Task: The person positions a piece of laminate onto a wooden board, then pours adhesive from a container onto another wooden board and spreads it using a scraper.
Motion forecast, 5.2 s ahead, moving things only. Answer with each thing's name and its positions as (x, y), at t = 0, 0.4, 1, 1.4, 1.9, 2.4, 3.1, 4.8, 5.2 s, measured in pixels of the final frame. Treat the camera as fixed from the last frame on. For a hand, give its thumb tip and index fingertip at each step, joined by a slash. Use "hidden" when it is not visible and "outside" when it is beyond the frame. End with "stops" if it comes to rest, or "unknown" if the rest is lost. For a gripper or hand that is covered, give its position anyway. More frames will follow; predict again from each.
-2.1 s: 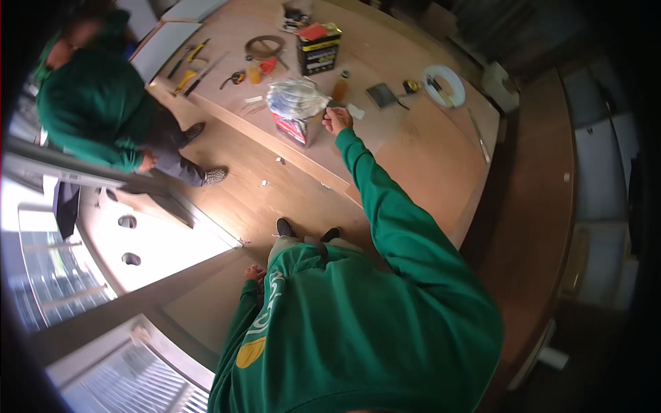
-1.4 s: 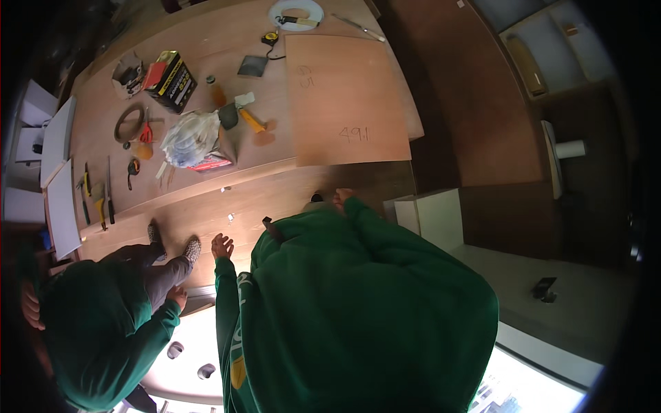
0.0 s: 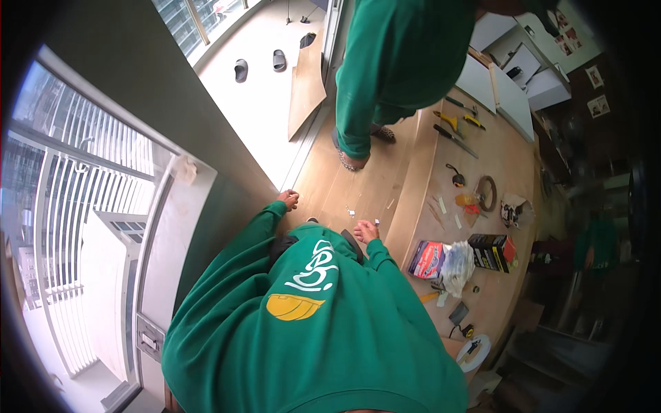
white laminate sheet with brown back and jagged edge: (307, 85) (307, 85) (305, 87) (313, 88) (302, 93) (314, 111) (367, 145) (467, 390) outside
left hand: (296, 194)/(297, 196) (285, 193)/(287, 193) (271, 248)/(273, 251) (284, 247)/(285, 251) (275, 233)/(275, 234) (297, 177)/(297, 176) (359, 80)/(360, 64) unknown
right hand: (357, 223)/(356, 221) (310, 194)/(309, 193) (296, 98)/(303, 92) (318, 90)/(326, 86) (302, 60)/(306, 58) (310, 44)/(313, 42) (373, 87)/(374, 79) outside unknown

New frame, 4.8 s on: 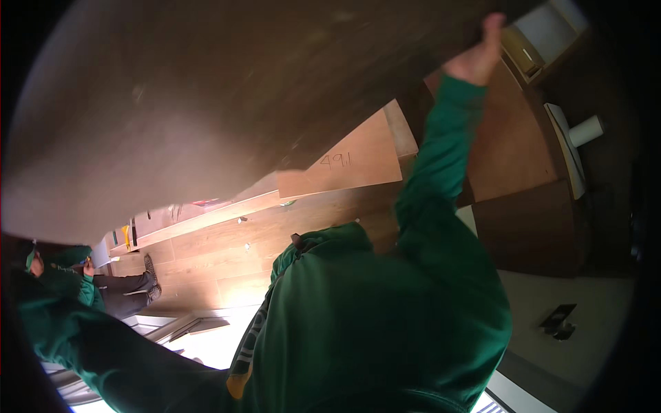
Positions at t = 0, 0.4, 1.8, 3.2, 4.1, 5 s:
white laminate sheet with brown back and jagged edge: (227, 88) (337, 8) (312, 91) (341, 124) (347, 142) (346, 125)

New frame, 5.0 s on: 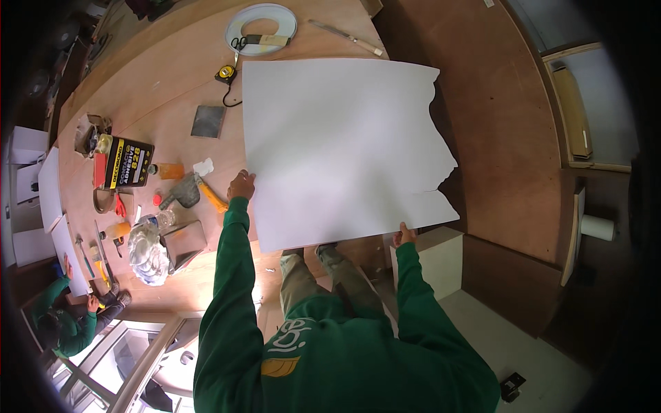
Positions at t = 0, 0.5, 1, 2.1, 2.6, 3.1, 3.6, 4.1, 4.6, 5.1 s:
white laminate sheet with brown back and jagged edge: (341, 147) (336, 154) (325, 144) (338, 164) (347, 145) (342, 147) (326, 143) (328, 157) (330, 160) (330, 168)
left hand: (253, 175)/(245, 175) (235, 117)/(232, 119) (225, 83)/(219, 86) (246, 187)/(241, 186) (252, 196)/(247, 195) (248, 195)/(243, 194) (212, 119)/(211, 117) (234, 86)/(232, 77) (251, 184)/(242, 178) (239, 139)/(238, 131)
right hand: (401, 221)/(399, 226) (351, 257)/(346, 260) (311, 252)/(307, 253) (400, 217)/(397, 222) (403, 223)/(400, 229) (398, 226)/(396, 231) (332, 253)/(326, 258) (317, 261)/(314, 252) (390, 249)/(394, 247) (343, 269)/(350, 273)

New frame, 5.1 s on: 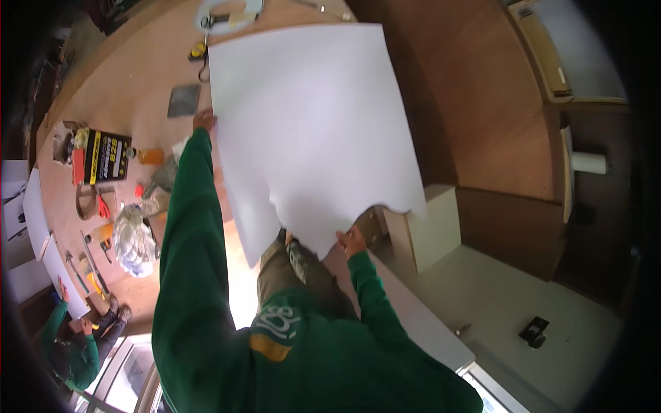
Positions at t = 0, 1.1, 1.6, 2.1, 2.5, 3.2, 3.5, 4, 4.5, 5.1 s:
white laminate sheet with brown back and jagged edge: (310, 129) (317, 120) (314, 114) (312, 123) (312, 121) (303, 120) (305, 121) (310, 126) stops
left hand: (214, 115)/(212, 108) (232, 113)/(228, 113) (226, 112)/(225, 109) (225, 111)/(222, 106) (228, 117)/(221, 112) (254, 202)/(250, 198) (250, 200)/(250, 197) (251, 210)/(245, 206) (255, 219)/(249, 213) (255, 221)/(250, 213)
right hand: (338, 231)/(346, 234) (355, 219)/(360, 216) (352, 221)/(358, 217) (348, 216)/(356, 218) (355, 213)/(365, 205) (289, 180)/(300, 175) (290, 179)/(301, 173) (286, 183)/(293, 170) (287, 186)/(278, 171) (294, 191)/(281, 177)

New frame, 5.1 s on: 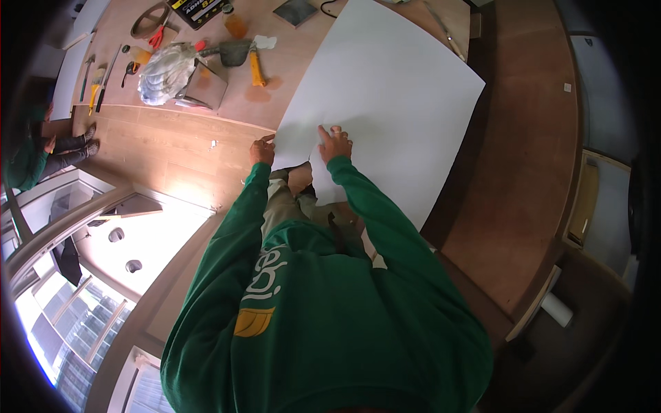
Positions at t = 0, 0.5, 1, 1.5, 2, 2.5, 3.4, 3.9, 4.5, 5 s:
white laminate sheet with brown back and jagged edge: (377, 112) (386, 105) (381, 96) (380, 96) (377, 102) (381, 110) (382, 114) (377, 104) (387, 109) (390, 98)
left hand: (272, 144)/(273, 135) (271, 147)/(272, 137) (269, 144)/(269, 139) (311, 104)/(297, 91) (311, 107)/(298, 94) (309, 101)/(297, 87) (307, 154)/(289, 121) (305, 153)/(289, 121) (302, 154)/(286, 123) (314, 71)/(303, 61)
right hand: (322, 147)/(322, 127) (323, 148)/(322, 129) (323, 149)/(322, 129) (323, 149)/(332, 129) (320, 146)/(335, 127) (313, 158)/(323, 135) (316, 155)/(322, 134) (312, 157)/(320, 136) (367, 128)/(379, 114) (393, 102)/(402, 88)

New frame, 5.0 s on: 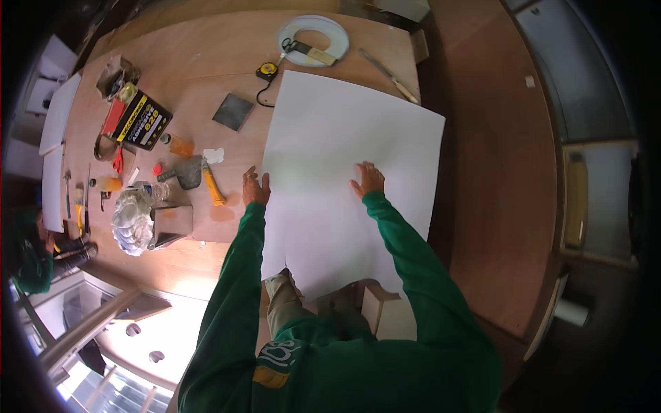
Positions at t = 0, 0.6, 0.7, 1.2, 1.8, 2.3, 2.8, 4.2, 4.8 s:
white laminate sheet with brown back and jagged edge: (349, 181) (319, 159) (317, 157) (317, 155) (333, 195) (347, 204) (359, 200) hidden (494, 290)
left hand: (268, 176)/(256, 168) (262, 182)/(263, 171) (263, 182)/(263, 170) (266, 184)/(266, 170) (259, 181)/(258, 172) (260, 172)/(259, 163) (261, 167)/(261, 166) (375, 261)/(380, 240) unknown
right hand: (353, 182)/(359, 164) (300, 85)/(305, 77) (301, 84)/(305, 76) (305, 85)/(309, 76) (297, 157)/(300, 145) (425, 231)/(432, 230) (441, 232)/(440, 230) unknown

